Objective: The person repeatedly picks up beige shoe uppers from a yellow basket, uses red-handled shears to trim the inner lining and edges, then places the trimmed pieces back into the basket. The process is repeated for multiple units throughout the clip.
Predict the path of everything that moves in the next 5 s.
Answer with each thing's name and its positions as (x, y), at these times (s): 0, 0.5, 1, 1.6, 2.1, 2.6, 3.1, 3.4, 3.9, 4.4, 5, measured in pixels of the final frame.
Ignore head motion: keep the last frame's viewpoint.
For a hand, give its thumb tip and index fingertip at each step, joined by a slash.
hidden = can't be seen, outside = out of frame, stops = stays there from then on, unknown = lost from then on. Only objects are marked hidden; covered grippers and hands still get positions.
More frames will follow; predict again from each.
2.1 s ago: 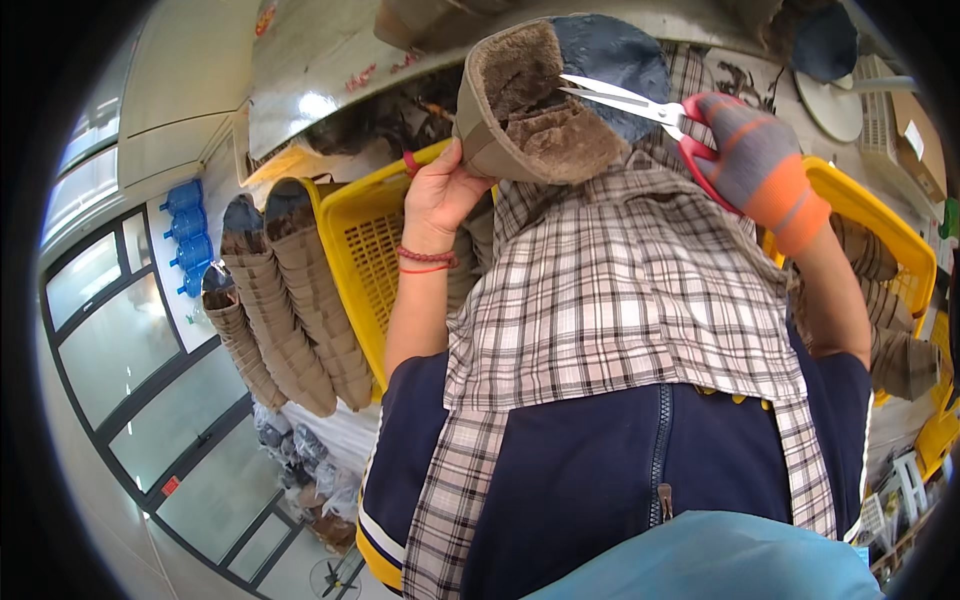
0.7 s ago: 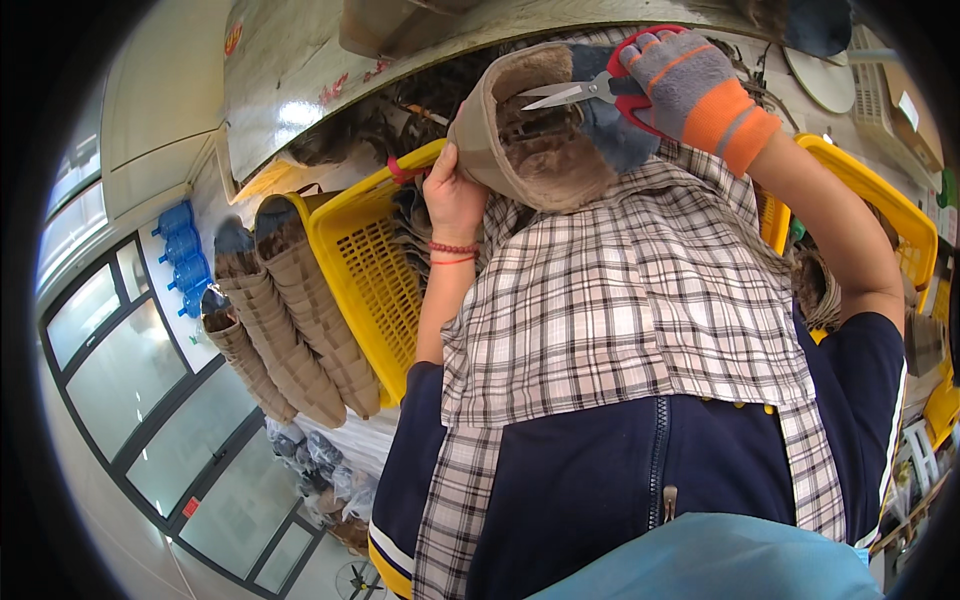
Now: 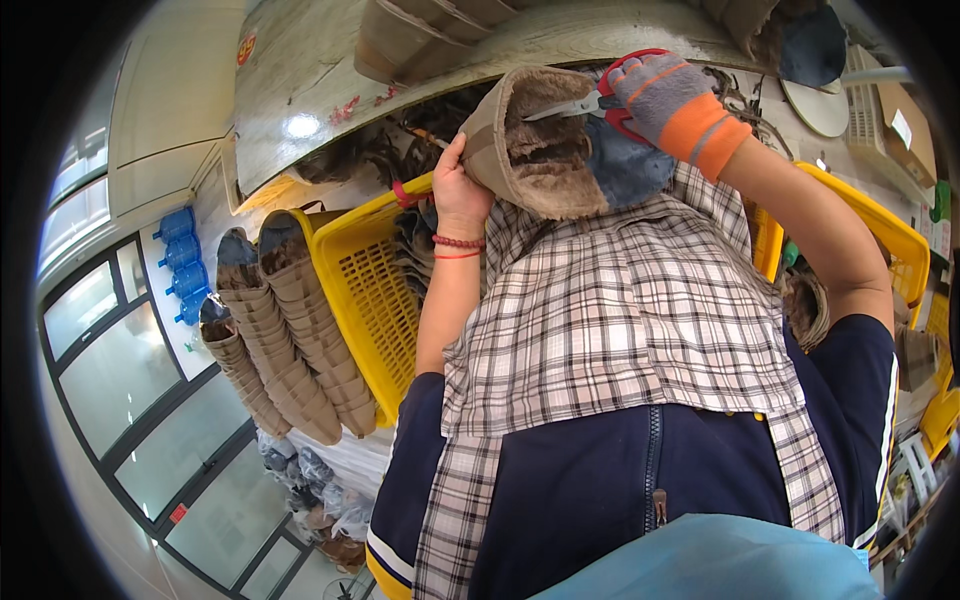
red-handled shears: (594, 102) (592, 101) (696, 110) (838, 44) outside (804, 13) (795, 17) (784, 7) stops
beige fur-lined shoe upper: (558, 142) (558, 142) (671, 124) (810, 30) (820, 26) (807, 27) (805, 26) (800, 20) (803, 25) (806, 30) (812, 35)
long nested stack of beige shoe uppers: (442, 30) (442, 30) (442, 30) outside outside outside outside outside outside outside outside
left hand: (456, 136)/(478, 118) (457, 137)/(479, 117) (553, 87)/(578, 66) outside outside outside outside outside outside outside unknown
right hand: (621, 111)/(626, 84) (623, 114)/(625, 89) (654, 136)/(661, 105) (794, 24)/(810, 22) outside outside outside outside outside outside outside

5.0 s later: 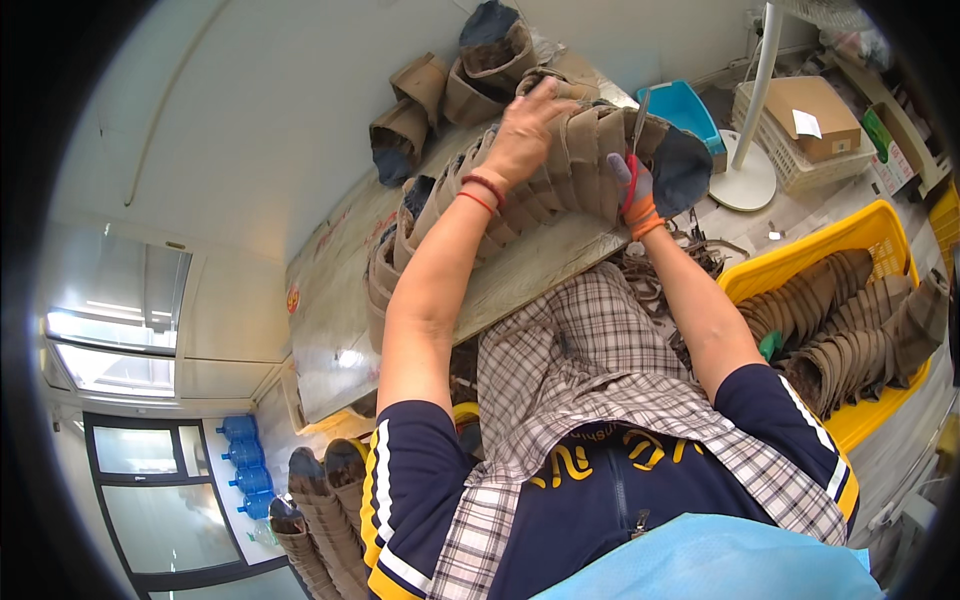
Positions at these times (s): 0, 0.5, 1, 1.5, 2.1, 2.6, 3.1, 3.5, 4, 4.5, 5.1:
red-handled shears: (633, 156) (638, 161) (642, 150) (680, 185) (541, 362) (538, 361) (545, 328) (537, 316) (535, 315) (559, 322) (564, 337)
beige fur-lined shoe upper: (567, 81) (552, 83) (422, 168) (517, 357) (520, 363) (521, 365) (524, 349) (522, 342) (524, 343) stops
long nested stack of beige shoe uppers: (518, 183) (523, 167) (503, 227) (408, 343) stops
left hand: (536, 120)/(567, 102) (533, 80)/(532, 73) (333, 222)/(349, 195) (444, 396)/(454, 377) (464, 401)/(470, 381) (468, 399)/(473, 379) (459, 381)/(469, 359) (458, 370)/(465, 350) stops
right hand: (609, 157)/(608, 166) (624, 162)/(622, 159) (630, 147)/(623, 154) (668, 178)/(669, 185) (558, 365)/(559, 345) (553, 358)/(559, 345) (563, 331)/(558, 307) (557, 311)/(554, 292) (557, 310)/(552, 290) (570, 330)/(571, 308) (562, 340)/(575, 320)

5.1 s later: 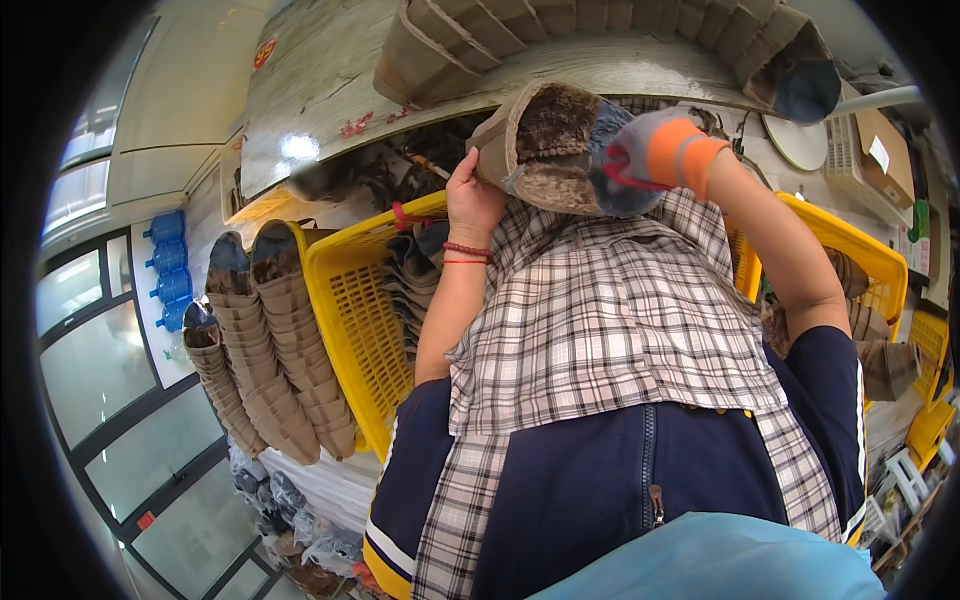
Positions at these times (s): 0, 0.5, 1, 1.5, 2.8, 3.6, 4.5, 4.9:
red-handled shears: (612, 157) (669, 142) (850, 163) (862, 78) (827, 93) (840, 89) stops
beige fur-lined shoe upper: (561, 147) (573, 160) (715, 132) (796, 90) (742, 27) (770, 23) outside outside
long nested stack of beige shoe uppers: (585, 18) (585, 18) (585, 18) outside outside outside outside outside
left hand: (469, 149)/(489, 128) (473, 146)/(494, 127) (659, 81)/(685, 84) outside outside (304, 197)/(313, 190) (264, 102)/(287, 74) (270, 86)/(292, 55)
right hand: (616, 160)/(634, 146) (635, 152)/(641, 161) (744, 137)/(755, 119) (772, 64)/(785, 59) (799, 92)/(806, 100) (786, 18)/(774, 17) outside outside

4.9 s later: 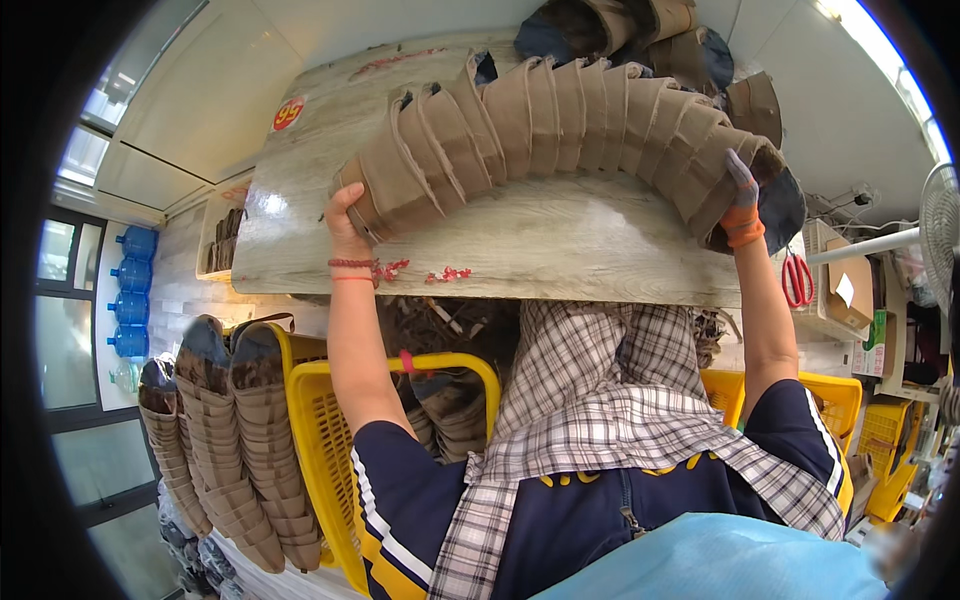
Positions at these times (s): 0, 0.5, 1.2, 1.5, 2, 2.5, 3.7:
beige fur-lined shoe upper: (744, 189) (754, 171) (436, 285) (308, 399) (342, 402) (342, 402) hidden
long nested stack of beige shoe uppers: (558, 120) (514, 154) (358, 473) (357, 528) (365, 506) (365, 506) hidden
left hand: (353, 184)/(374, 156) (281, 248)/(302, 213) outside/(343, 568) outside/(397, 595) (435, 554)/(451, 561) (317, 411)/(298, 415) (652, 289)/(684, 263)
right hand: (716, 176)/(721, 153) (752, 153)/(741, 139) (441, 316)/(411, 322) (316, 461)/(315, 448) (485, 342)/(472, 317) (753, 366)/(763, 359) (756, 469)/(747, 466)

